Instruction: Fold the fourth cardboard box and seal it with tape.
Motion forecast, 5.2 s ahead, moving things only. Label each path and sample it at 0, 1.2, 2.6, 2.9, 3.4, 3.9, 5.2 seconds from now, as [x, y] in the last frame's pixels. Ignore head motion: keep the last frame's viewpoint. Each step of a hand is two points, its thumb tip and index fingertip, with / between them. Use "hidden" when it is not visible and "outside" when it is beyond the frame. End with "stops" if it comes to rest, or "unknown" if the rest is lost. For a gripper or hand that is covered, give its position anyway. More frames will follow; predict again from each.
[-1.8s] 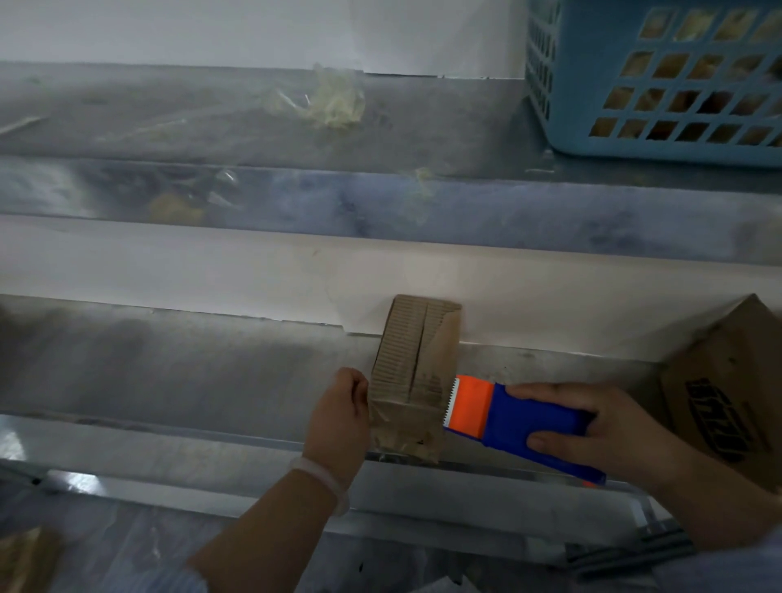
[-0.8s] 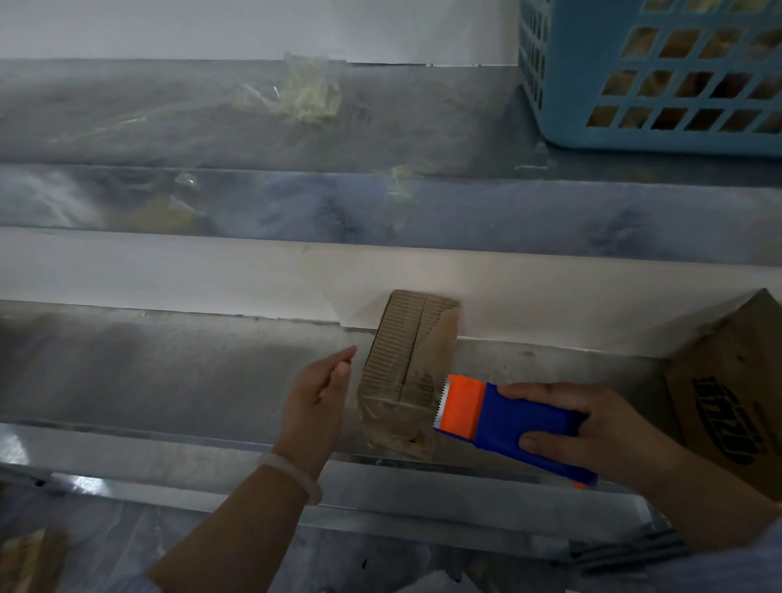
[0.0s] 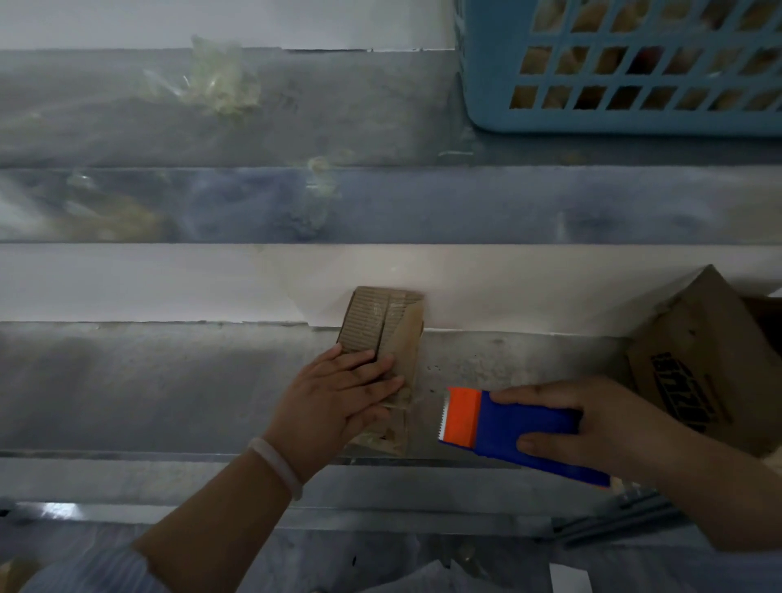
small ribbed cardboard box: [381, 364] [379, 362] [373, 364] [371, 364] [374, 361] [377, 361] [359, 378]
blue and orange tape dispenser: [519, 430] [521, 397] stops
left hand: [385, 403]/[396, 376] [396, 403]/[401, 380] [361, 410]/[371, 379] [348, 405]/[360, 357] [353, 364]/[326, 330] [351, 364]/[363, 346] [304, 375]/[309, 334]
right hand: [524, 448]/[497, 391] [514, 460]/[503, 421] [404, 408]/[403, 374] [410, 408]/[402, 370] [393, 381]/[425, 340] [415, 372]/[416, 346] [411, 346]/[424, 320]

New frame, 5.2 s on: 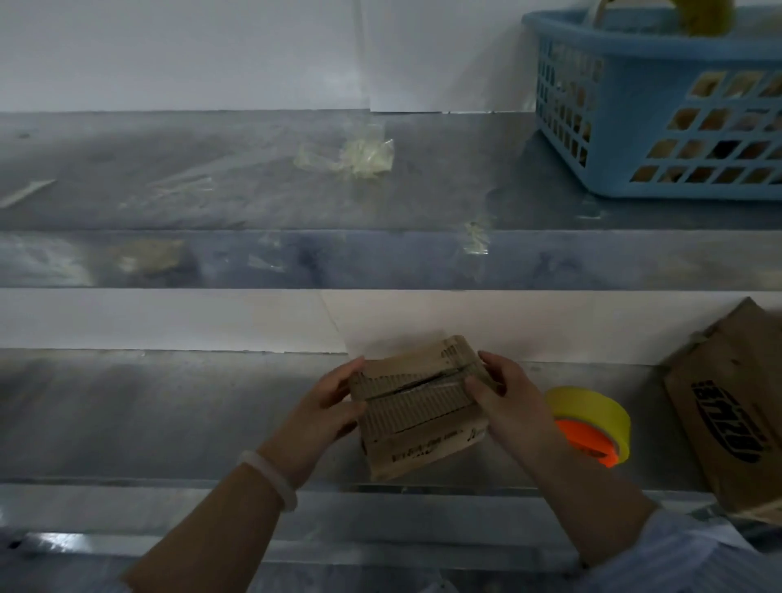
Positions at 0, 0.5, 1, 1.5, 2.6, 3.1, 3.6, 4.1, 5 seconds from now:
small ribbed cardboard box: [420, 406] [432, 401] [444, 391] stops
blue and orange tape dispenser: [583, 428] [583, 428] [562, 430] [569, 431] [614, 433] [590, 446] [572, 436] [565, 436] [639, 450]
left hand: [368, 403]/[372, 363] [436, 451]/[409, 387] [602, 487]/[593, 454] [576, 433]/[586, 438] [528, 372]/[548, 390] [443, 386]/[459, 398] [379, 415]/[387, 424] [378, 394]/[379, 386] [474, 430]/[471, 416]
right hand: [467, 375]/[475, 349] [452, 399]/[466, 363] [597, 423]/[586, 397] [610, 441]/[596, 422] [635, 438]/[611, 383] [601, 456]/[578, 394] [576, 439]/[551, 390] [568, 440]/[544, 388] [641, 457]/[603, 410]

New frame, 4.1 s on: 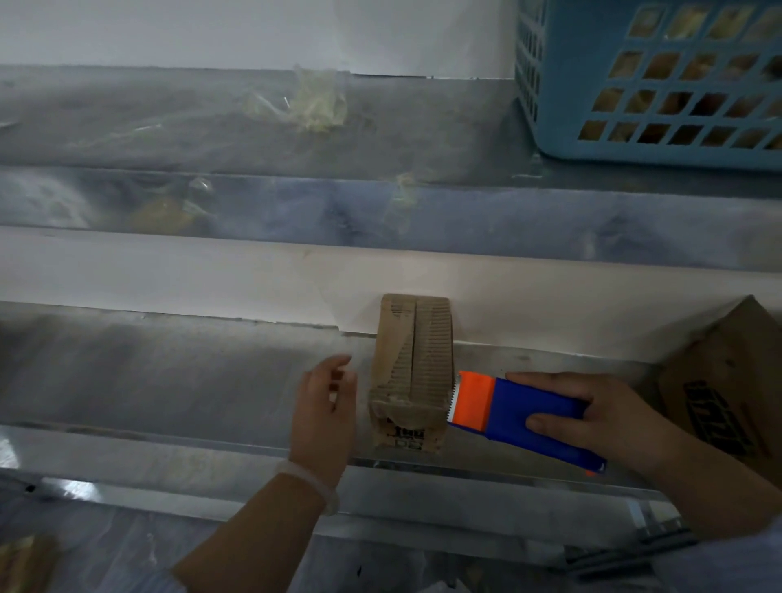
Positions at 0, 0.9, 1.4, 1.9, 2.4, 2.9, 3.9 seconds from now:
blue and orange tape dispenser: [525, 418] [593, 439] [538, 410] [553, 397] [533, 417] stops
left hand: [350, 367]/[354, 360] [441, 408]/[440, 395] [438, 408]/[438, 394] [438, 407]/[437, 392] [433, 412]/[435, 390] [435, 414]/[434, 392] [372, 392]/[383, 345]
right hand: [531, 423]/[512, 371] [602, 445]/[569, 396] [532, 400]/[519, 358] [557, 435]/[532, 394] [513, 450]/[491, 417] [458, 388]/[444, 376] [446, 413]/[440, 371]

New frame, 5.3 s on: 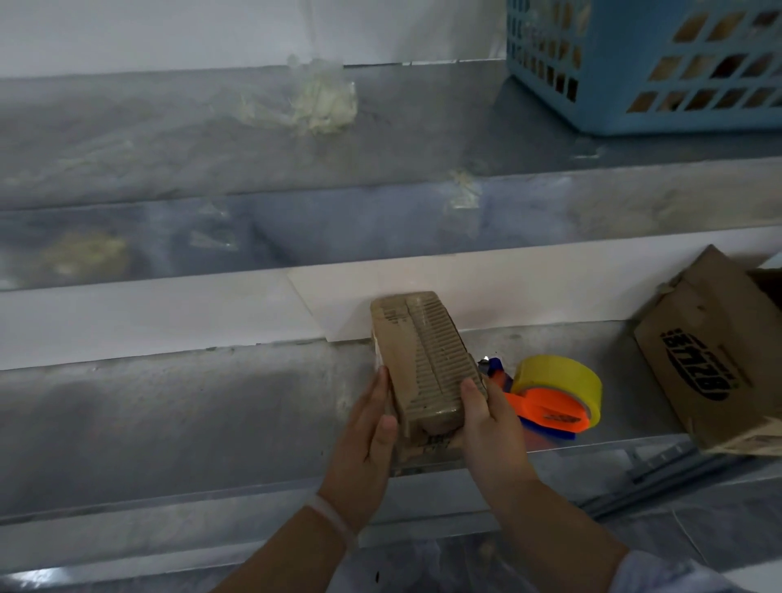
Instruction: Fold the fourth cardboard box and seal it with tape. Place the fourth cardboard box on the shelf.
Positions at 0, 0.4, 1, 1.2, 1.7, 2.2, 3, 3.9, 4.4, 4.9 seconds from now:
small ribbed cardboard box: [425, 375] [391, 403] [379, 397] [379, 396] [377, 403] [381, 416] outside outside outside outside
left hand: [397, 406]/[386, 367] [379, 403]/[384, 373] [343, 358]/[316, 324] [330, 357]/[322, 327] [338, 413]/[316, 354] [323, 402]/[314, 385] outside outside outside outside
right hand: [463, 378]/[447, 368] [436, 366]/[426, 360] [422, 361]/[441, 319] [424, 366]/[443, 321] [427, 364]/[441, 337] [424, 382]/[425, 353] outside outside outside outside

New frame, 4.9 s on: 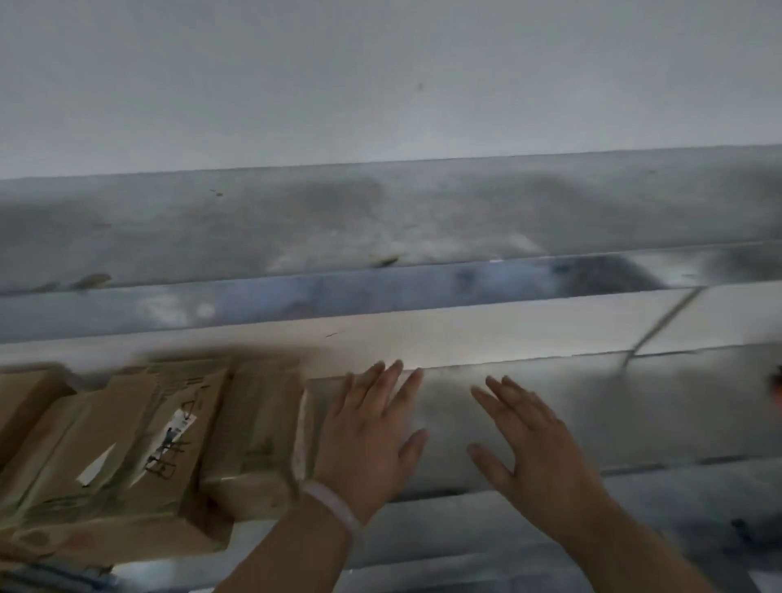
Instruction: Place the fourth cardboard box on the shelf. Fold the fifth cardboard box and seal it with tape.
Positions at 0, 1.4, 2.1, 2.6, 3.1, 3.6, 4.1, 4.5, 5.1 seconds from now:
left hand: [424, 432]/[415, 376] outside outside outside outside outside outside outside outside
right hand: [472, 445]/[477, 395] outside outside outside outside outside outside outside outside

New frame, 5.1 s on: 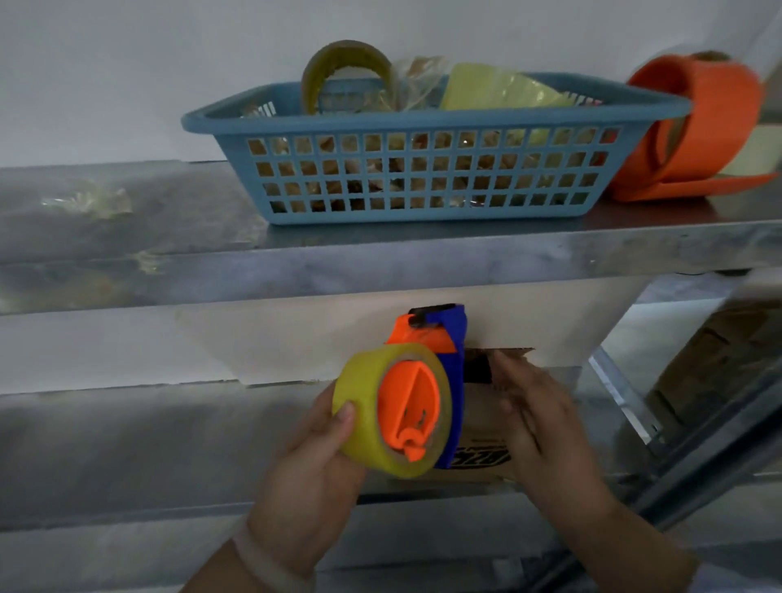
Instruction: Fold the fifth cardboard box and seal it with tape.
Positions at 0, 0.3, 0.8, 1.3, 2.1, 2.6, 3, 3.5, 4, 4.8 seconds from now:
blue and orange tape dispenser: [406, 394] [495, 382] [566, 384] [505, 346] [472, 361] [474, 361] [474, 361] [475, 363] [506, 361] [448, 367]
cardboard box with black logo: [479, 422] [479, 422] [466, 405] [459, 415] [459, 423] stops
left hand: [367, 409]/[380, 371] [438, 384]/[470, 370] [439, 371]/[418, 317] [412, 380]/[420, 363] [407, 336]/[424, 349] [423, 361]/[431, 355] [420, 359]/[430, 347] [424, 368]/[431, 353] [402, 366]/[407, 349] [373, 380]/[373, 367]
right hand: [503, 394]/[490, 354] [536, 379]/[486, 369] [603, 350]/[576, 322] [514, 324]/[495, 299] [479, 353]/[459, 321] [484, 354]/[465, 321] [483, 356]/[462, 322] [478, 353]/[454, 330] [511, 356]/[483, 330] [427, 356]/[411, 336]

